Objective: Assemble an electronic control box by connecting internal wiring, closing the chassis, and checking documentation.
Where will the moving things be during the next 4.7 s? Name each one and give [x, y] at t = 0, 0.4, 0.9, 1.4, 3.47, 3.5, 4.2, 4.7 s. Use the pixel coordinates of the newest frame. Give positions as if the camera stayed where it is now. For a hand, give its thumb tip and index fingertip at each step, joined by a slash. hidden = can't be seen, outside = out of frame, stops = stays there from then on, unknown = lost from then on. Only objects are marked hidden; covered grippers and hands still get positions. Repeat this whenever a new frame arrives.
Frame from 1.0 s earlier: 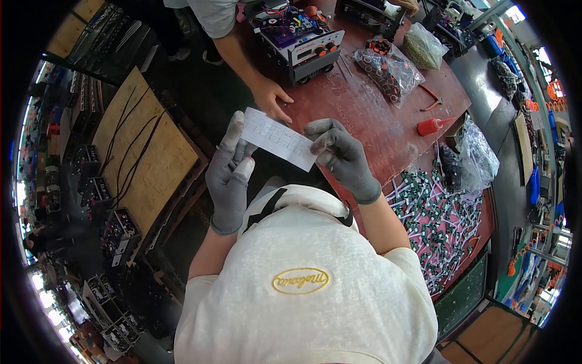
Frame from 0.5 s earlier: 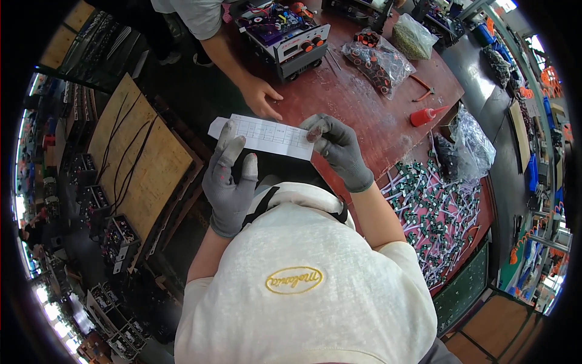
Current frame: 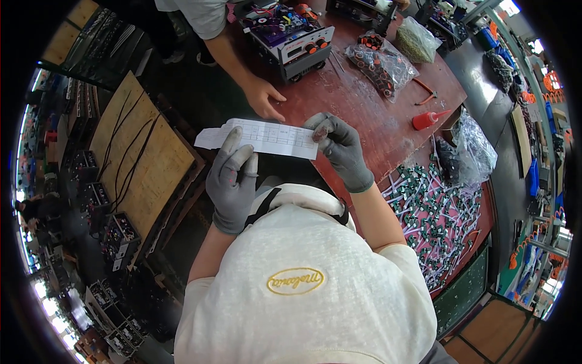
white printed paper strip: [258, 137] [246, 136] [238, 113] [248, 105] [257, 112] [258, 109] hidden hidden
left hand: [254, 156]/[250, 149] [243, 151]/[242, 144] [228, 127]/[230, 119] [219, 112]/[220, 103] [208, 117]/[190, 104] [209, 118]/[190, 104] [361, 143]/[343, 143] [435, 210]/[384, 173]
right hand: [317, 140]/[316, 140] [313, 146]/[313, 143] [317, 140]/[320, 139] [331, 140]/[332, 138] [332, 131]/[332, 119] [333, 129]/[333, 117] [344, 144]/[341, 142] [343, 144]/[339, 142]

